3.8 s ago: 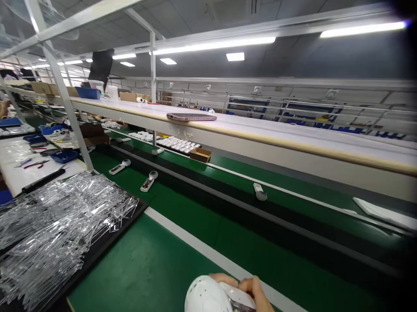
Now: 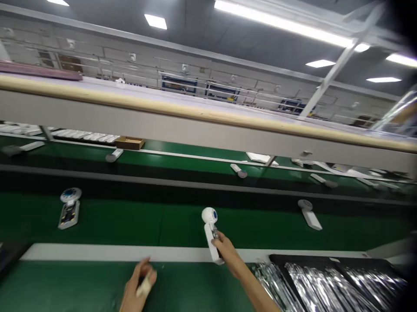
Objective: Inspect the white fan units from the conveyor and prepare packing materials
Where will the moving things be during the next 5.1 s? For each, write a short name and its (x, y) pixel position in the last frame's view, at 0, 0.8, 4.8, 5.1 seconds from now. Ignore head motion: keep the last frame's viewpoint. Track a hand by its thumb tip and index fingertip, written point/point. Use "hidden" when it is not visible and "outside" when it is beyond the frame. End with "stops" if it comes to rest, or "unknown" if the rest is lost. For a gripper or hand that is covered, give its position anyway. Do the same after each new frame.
white handheld fan: (212, 233) (146, 307) (82, 232) (82, 232)
white handheld fan: (309, 215) (309, 215) (147, 280) (143, 273)
right hand: (213, 239)/(211, 231) outside/(174, 269) unknown

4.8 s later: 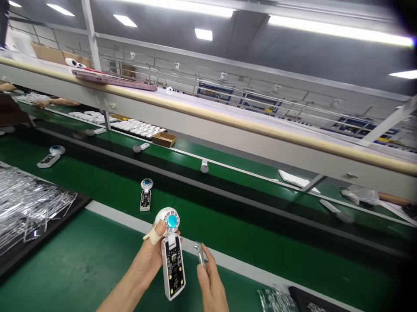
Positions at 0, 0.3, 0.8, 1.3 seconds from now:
white handheld fan: (171, 250) (166, 246) (163, 247) (170, 263)
clear plastic cover: hidden (171, 255) (168, 258) (188, 274)
left hand: (164, 220)/(170, 221) (161, 223)/(166, 220) (155, 224)/(163, 217) (183, 264)/(178, 244)

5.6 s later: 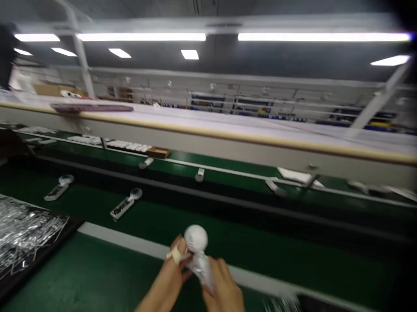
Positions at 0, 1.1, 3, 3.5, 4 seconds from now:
white handheld fan: (199, 253) (178, 276) hidden hidden hidden
left hand: (179, 244)/(185, 240) outside/(206, 278) unknown
right hand: (211, 288)/(204, 262) outside unknown

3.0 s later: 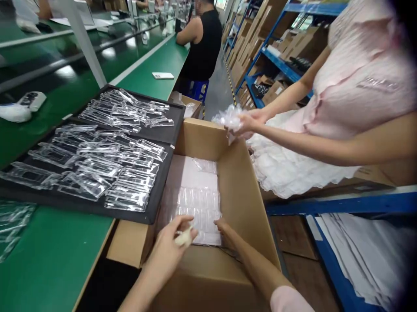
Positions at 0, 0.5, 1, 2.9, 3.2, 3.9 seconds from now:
bunch of bagged clear covers: (192, 224) (193, 225) (189, 220) hidden outside hidden
right hand: (211, 220)/(213, 220) (213, 241)/(213, 238) (192, 246)/(187, 237) unknown

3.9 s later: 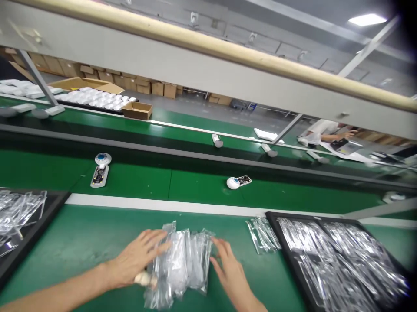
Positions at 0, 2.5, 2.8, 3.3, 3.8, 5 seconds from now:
bunch of bagged clear covers: (179, 264) (178, 264) (182, 285) (181, 284) (168, 300) (175, 279)
small clear plastic bag: hidden hidden hidden (201, 235) (201, 230) (205, 225)
left hand: (158, 279)/(172, 243) (173, 241)/(182, 238) (164, 240)/(173, 244) (157, 239)/(164, 248) (153, 242)/(161, 250) (150, 233)/(150, 241)

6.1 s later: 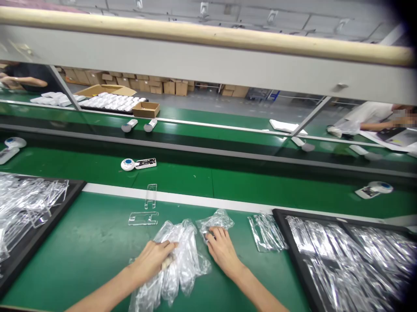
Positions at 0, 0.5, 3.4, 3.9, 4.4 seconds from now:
white handheld fan: (138, 164) (138, 164) (73, 170) (75, 220) (112, 221)
bunch of bagged clear covers: (173, 263) (167, 271) hidden (135, 258) (135, 258)
small clear plastic bag: (215, 224) (197, 235) hidden hidden hidden
left hand: (169, 254)/(178, 247) (170, 225)/(175, 231) unknown
right hand: (212, 240)/(205, 238) (205, 227)/(203, 233) (91, 177)/(100, 166) (118, 228)/(123, 201) (136, 229)/(146, 204)

